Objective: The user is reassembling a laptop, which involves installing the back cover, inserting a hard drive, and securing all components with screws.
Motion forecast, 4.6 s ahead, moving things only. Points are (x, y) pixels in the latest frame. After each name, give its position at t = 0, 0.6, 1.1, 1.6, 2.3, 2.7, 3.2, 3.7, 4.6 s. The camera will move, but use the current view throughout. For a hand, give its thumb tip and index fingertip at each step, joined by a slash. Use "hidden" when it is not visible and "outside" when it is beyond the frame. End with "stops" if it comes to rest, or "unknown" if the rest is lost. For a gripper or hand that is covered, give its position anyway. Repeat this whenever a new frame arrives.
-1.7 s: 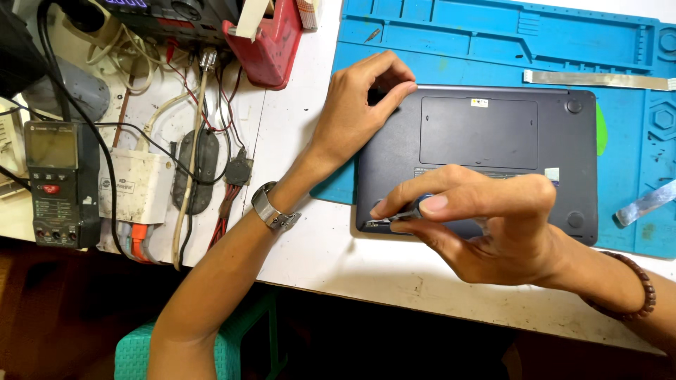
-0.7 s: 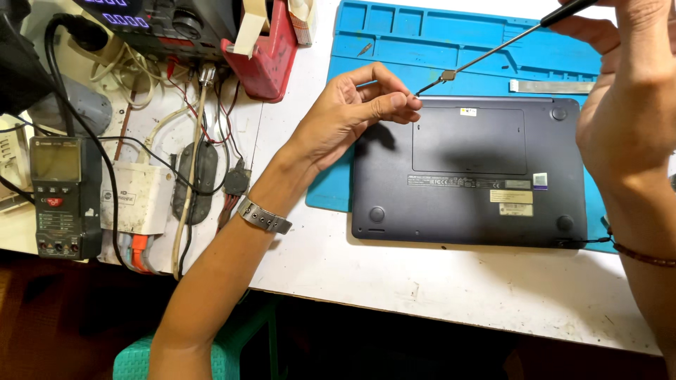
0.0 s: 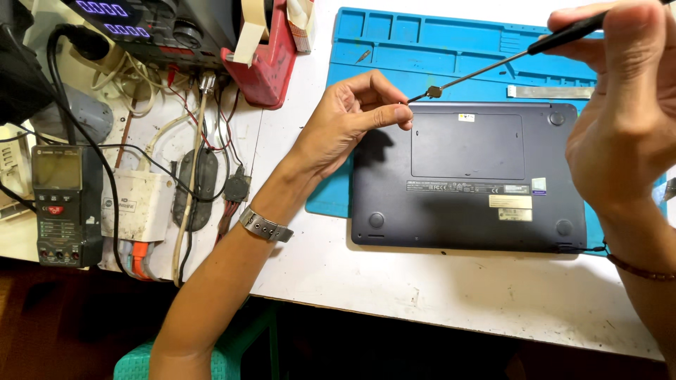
dark blue precision screwdriver: (523, 54) (521, 65) (398, 224) (395, 253) (386, 252) (385, 274) (372, 246) (377, 233) (476, 128)
left hand: (409, 114)/(401, 106) (416, 125)/(413, 90) (413, 118)/(411, 95) (414, 118)/(410, 97) (415, 118)/(414, 100) (417, 115)/(416, 100) (413, 113)/(413, 100) (414, 119)/(412, 105) (410, 117)/(416, 109)
right hand: (646, 10)/(586, 14) (619, 31)/(609, 26) (414, 228)/(429, 207) (399, 264)/(397, 260) (381, 284)/(414, 271) (397, 278)/(393, 285) (379, 279)/(390, 264) (388, 247)/(384, 243) (462, 133)/(574, 81)

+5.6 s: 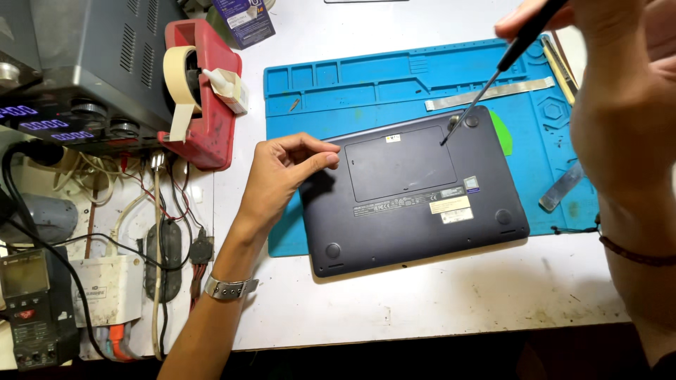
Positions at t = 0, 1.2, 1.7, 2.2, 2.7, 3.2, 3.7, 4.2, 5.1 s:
dark blue precision screwdriver: hidden (436, 40) (541, 44) (545, 51) (555, 52) (566, 56) (624, 32) (517, 65) (439, 74)
left hand: (338, 158)/(338, 153) (367, 170)/(366, 157) (357, 161)/(359, 162) (357, 157)/(359, 160) (359, 157)/(360, 160) (362, 157)/(364, 161) (364, 159)/(365, 162) stops

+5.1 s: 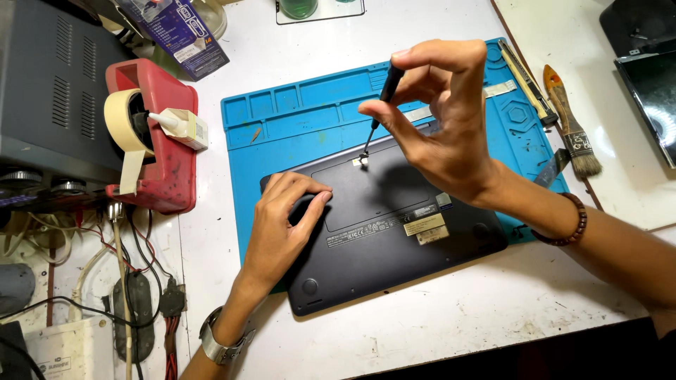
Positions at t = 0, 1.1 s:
dark blue precision screwdriver: (381, 108) (380, 88)
right hand: (362, 111)/(406, 60) (358, 61)/(406, 14)

